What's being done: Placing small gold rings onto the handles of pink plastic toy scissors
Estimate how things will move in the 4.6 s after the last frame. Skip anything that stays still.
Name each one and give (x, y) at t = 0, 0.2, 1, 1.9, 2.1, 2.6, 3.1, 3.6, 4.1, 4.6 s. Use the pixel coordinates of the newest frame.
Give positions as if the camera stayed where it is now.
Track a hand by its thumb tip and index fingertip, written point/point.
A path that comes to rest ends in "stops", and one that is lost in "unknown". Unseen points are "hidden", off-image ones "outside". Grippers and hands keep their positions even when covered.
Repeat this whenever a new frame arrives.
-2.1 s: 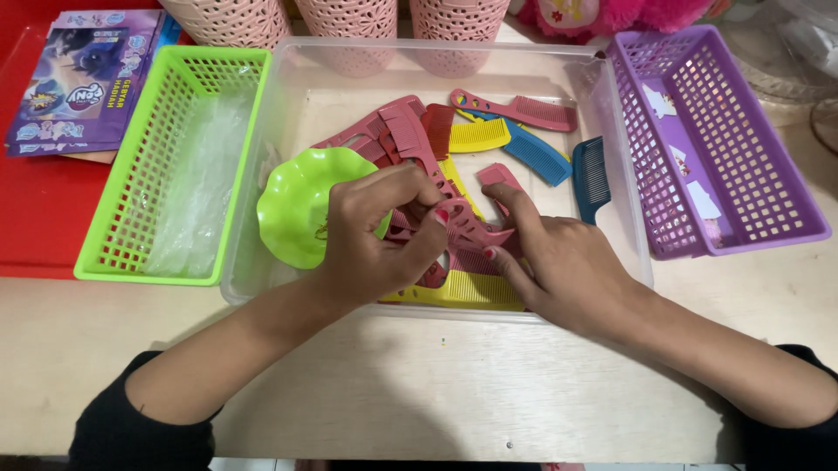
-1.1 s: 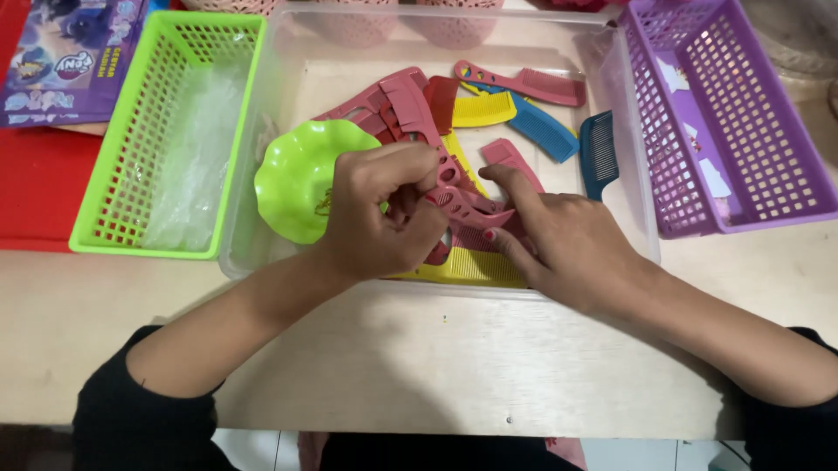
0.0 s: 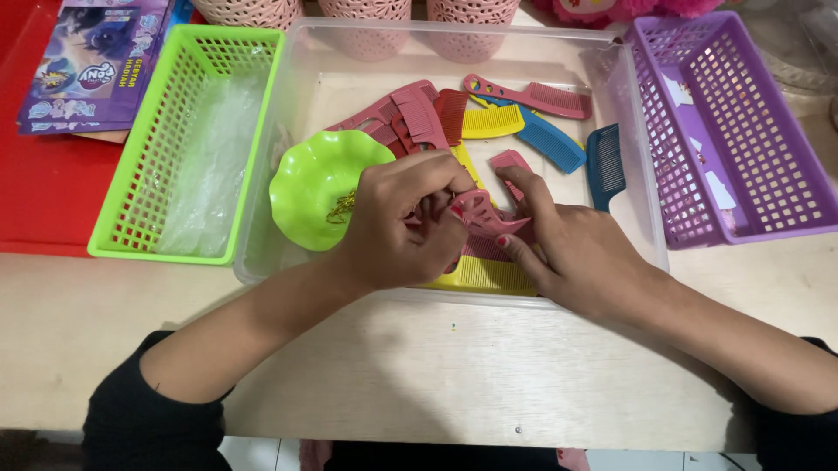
left hand: (454, 206)/(459, 215) (456, 202)/(457, 209) (453, 203)/(460, 201) (452, 206)/(455, 199) (444, 202)/(430, 213) (449, 207)/(422, 219) (445, 206)/(422, 215) (447, 206)/(431, 212) (447, 211)/(436, 215) (448, 207)/(439, 213)
right hand: (507, 242)/(501, 167) (508, 241)/(502, 165) (506, 241)/(503, 176) (510, 244)/(503, 178) (511, 247)/(499, 187) (529, 242)/(517, 171) stops

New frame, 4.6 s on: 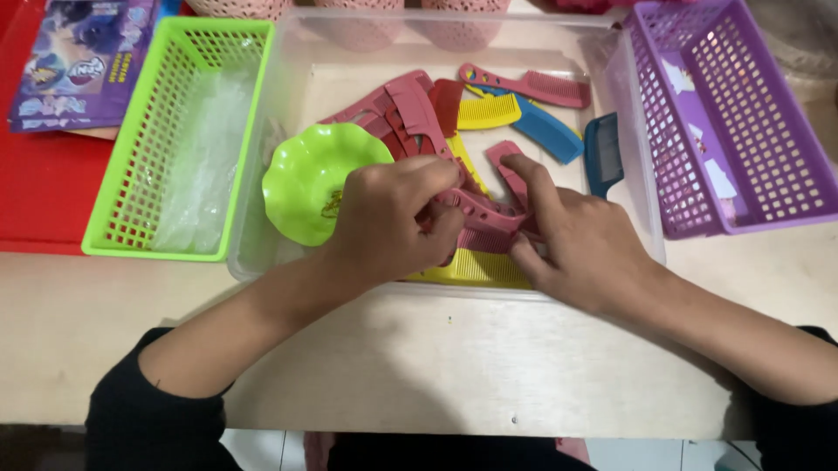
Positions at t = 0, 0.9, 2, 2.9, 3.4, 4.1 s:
pink plastic comb with holed handle: (512, 222) (516, 219) (513, 218) (509, 213) (495, 228) (498, 233)
left hand: (443, 201)/(434, 208) (439, 199)/(454, 207) (434, 192)/(434, 204) (454, 174)/(462, 167) (463, 176)/(473, 178) (455, 180)/(449, 187)
right hand: (522, 239)/(508, 159) (529, 236)/(526, 147) (522, 233)/(519, 153) (518, 230)/(508, 164) (503, 250)/(501, 234) (515, 251)/(487, 206)

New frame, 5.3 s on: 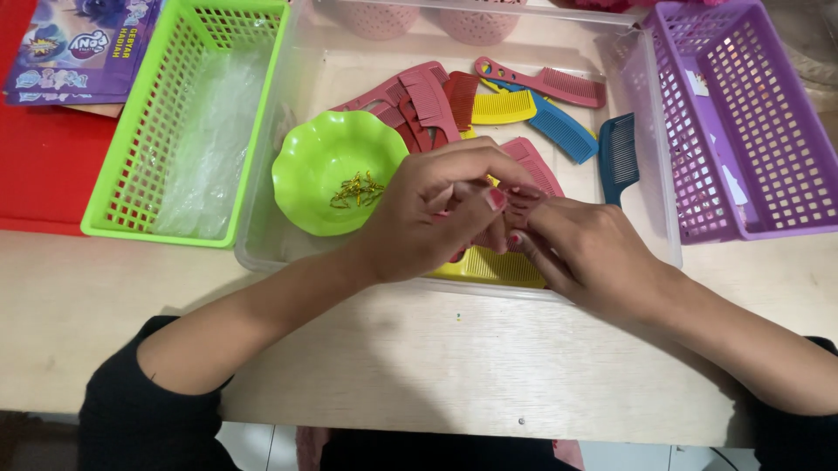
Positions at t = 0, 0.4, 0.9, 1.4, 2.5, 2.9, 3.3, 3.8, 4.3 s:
pink plastic comb with holed handle: (526, 220) (522, 219) (511, 226) (525, 220) (543, 212) (542, 214) (541, 217) (534, 210) (527, 203)
left hand: (504, 193)/(533, 196) (491, 190)/(511, 194) (473, 197)/(481, 201) (500, 186)/(512, 182) (481, 193)/(510, 164) (479, 191)/(501, 180) (485, 192)/(499, 191) (487, 171)/(502, 163) (468, 162)/(497, 152)
right hand: (523, 237)/(519, 236) (520, 230)/(513, 219) (519, 239)/(518, 233) (521, 230)/(526, 213) (541, 227)/(551, 134) (543, 229)/(545, 140) (539, 229)/(540, 141) (534, 226)/(539, 145) (532, 220)/(525, 194)

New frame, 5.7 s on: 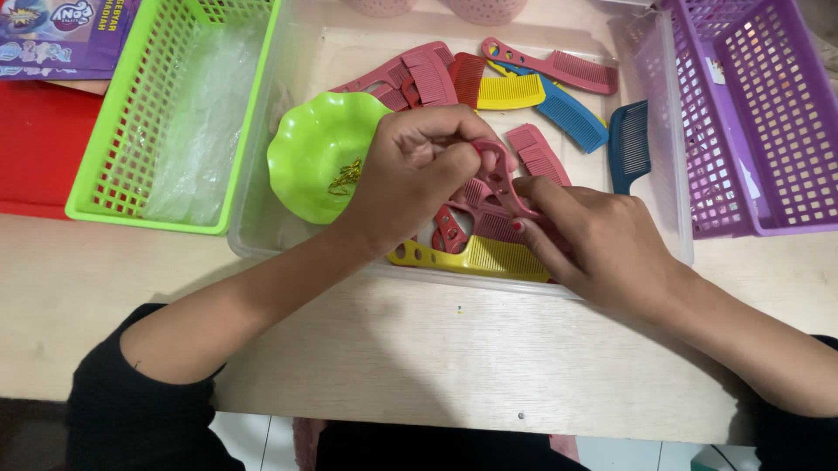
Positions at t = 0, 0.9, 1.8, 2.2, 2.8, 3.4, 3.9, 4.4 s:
pink plastic comb with holed handle: (522, 209) (524, 214) (521, 218) (518, 222) (546, 203) (553, 185) (547, 190) (546, 193)
left hand: (478, 152)/(501, 166) (483, 173)/(517, 181) (496, 176)/(510, 190) (494, 169)/(504, 189) (521, 178)/(524, 179) (483, 134)/(511, 102) (466, 140)/(486, 132) (458, 143)/(480, 142)
right hand: (528, 226)/(522, 197) (525, 225)/(531, 219) (523, 230)/(525, 217) (517, 233)/(525, 224) (542, 218)/(534, 171) (558, 196)/(558, 178) (553, 201)/(549, 186) (553, 210)/(550, 188)

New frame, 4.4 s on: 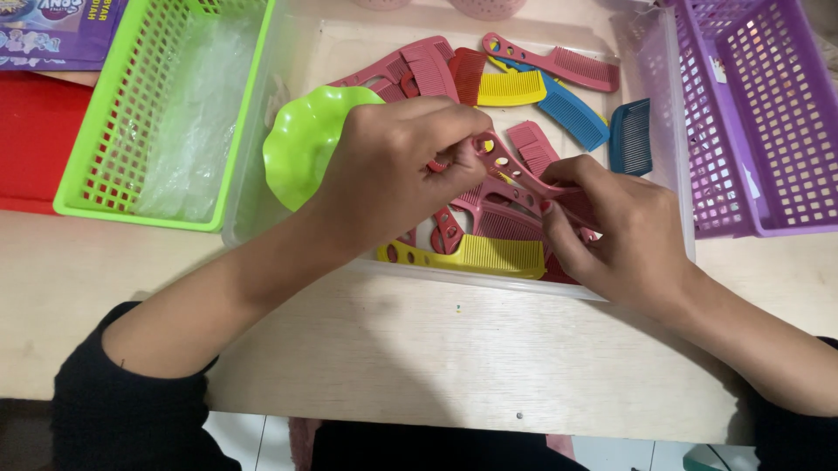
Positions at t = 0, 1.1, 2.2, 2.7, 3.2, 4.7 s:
left hand: (457, 138)/(480, 137) (470, 157)/(498, 134) (453, 150)/(474, 171) (473, 149)/(490, 139) (471, 162)/(471, 165) (470, 153)/(508, 152)

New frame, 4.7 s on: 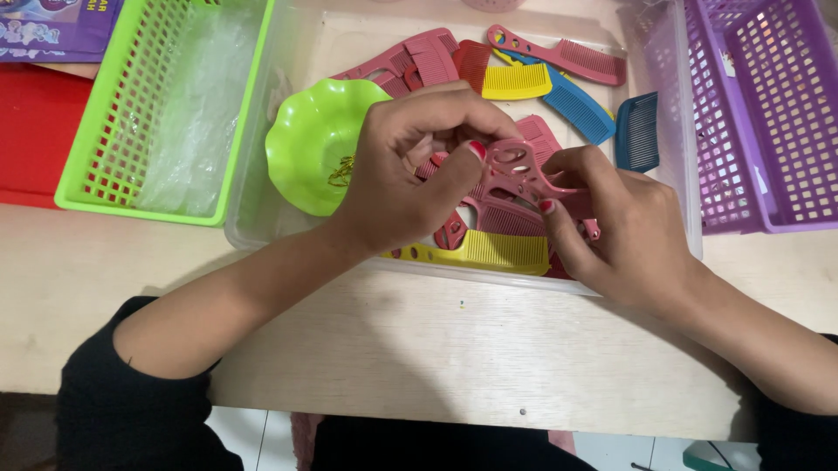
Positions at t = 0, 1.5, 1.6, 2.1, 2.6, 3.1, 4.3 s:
small gold ring pin: (499, 157) hidden hidden (508, 175) (493, 113) (504, 122) (497, 117)
left hand: (476, 148)/(516, 147) (473, 159)/(490, 182) (472, 172)/(507, 174) (482, 169)/(509, 171) (471, 112)/(480, 101) (492, 109)/(499, 115) (481, 104)/(488, 114)
right hand: (551, 204)/(553, 173) (543, 210)/(542, 174) (545, 209)/(545, 172) (548, 210)/(545, 173) (566, 205)/(555, 190) (555, 218)/(548, 193) (550, 220)/(549, 194)

